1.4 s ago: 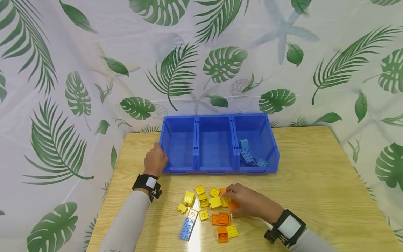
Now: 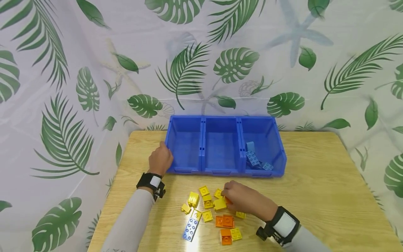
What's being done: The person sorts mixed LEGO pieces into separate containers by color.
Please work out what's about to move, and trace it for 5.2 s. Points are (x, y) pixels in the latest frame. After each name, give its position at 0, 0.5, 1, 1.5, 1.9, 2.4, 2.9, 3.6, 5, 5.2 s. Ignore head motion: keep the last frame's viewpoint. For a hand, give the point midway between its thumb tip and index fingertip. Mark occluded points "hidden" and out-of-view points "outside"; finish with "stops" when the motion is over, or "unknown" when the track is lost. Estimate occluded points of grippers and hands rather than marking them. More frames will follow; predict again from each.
orange square LEGO brick: (228, 201) (202, 171) (183, 153) hidden hidden hidden (191, 161) stops
right hand: (230, 194) (207, 169) (191, 152) (191, 152) (189, 154) (190, 152) (190, 150) (205, 169) (248, 198) (247, 197)

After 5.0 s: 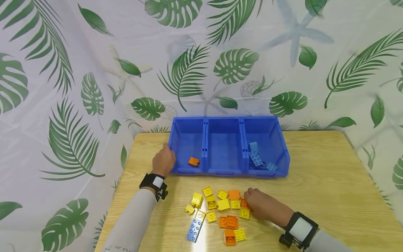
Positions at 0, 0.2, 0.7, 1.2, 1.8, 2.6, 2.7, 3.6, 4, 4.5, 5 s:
flat orange rectangular LEGO plate: (245, 204) (245, 204) (246, 196) (235, 174) (201, 154) (179, 140) (178, 140) (179, 150) hidden hidden hidden
right hand: (251, 199) (250, 198) (253, 188) (245, 172) (214, 155) (188, 141) (188, 141) (188, 149) (188, 152) (190, 154) (192, 156)

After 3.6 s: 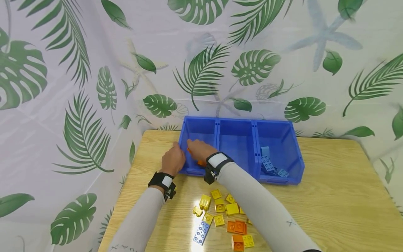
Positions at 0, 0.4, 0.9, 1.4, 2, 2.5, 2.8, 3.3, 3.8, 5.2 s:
flat orange rectangular LEGO plate: (190, 150) hidden hidden hidden hidden (201, 166) stops
right hand: (198, 149) (198, 152) (200, 155) (201, 156) (201, 157) (203, 159) (205, 171) (207, 194) (210, 199) (218, 187)

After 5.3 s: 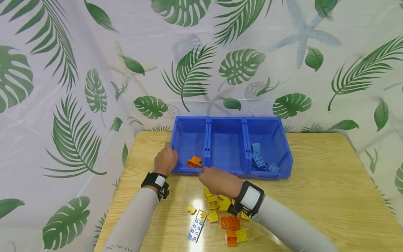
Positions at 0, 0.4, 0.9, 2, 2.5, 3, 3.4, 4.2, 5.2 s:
yellow LEGO brick: hidden (214, 166) (220, 152) hidden hidden hidden (227, 159) stops
right hand: (212, 180) (220, 163) (225, 152) (225, 154) (225, 155) (226, 156) (224, 153) (219, 166) (226, 203)

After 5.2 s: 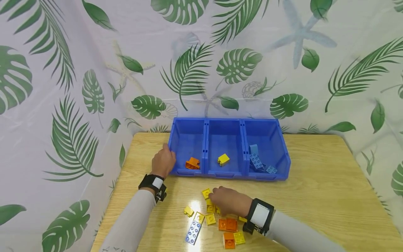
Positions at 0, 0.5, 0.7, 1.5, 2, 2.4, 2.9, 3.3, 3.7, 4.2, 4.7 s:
yellow square LEGO brick: (219, 210) (219, 200) (219, 197) (218, 180) (221, 168) (220, 162) hidden hidden hidden (215, 162) (215, 162)
right hand: (222, 201) (221, 200) (221, 199) (223, 173) (227, 163) (225, 158) (223, 155) (222, 156) (221, 157) (221, 157) (222, 162)

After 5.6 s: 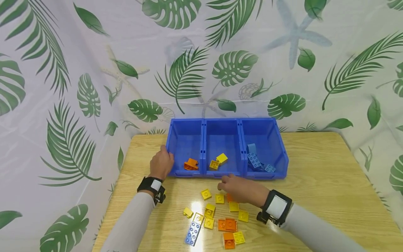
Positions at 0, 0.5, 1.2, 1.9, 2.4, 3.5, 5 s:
orange square LEGO brick: (230, 198) hidden hidden (212, 182) (191, 163) hidden hidden
right hand: (229, 188) (232, 196) (234, 192) (219, 178) (200, 163) (193, 154) (194, 157)

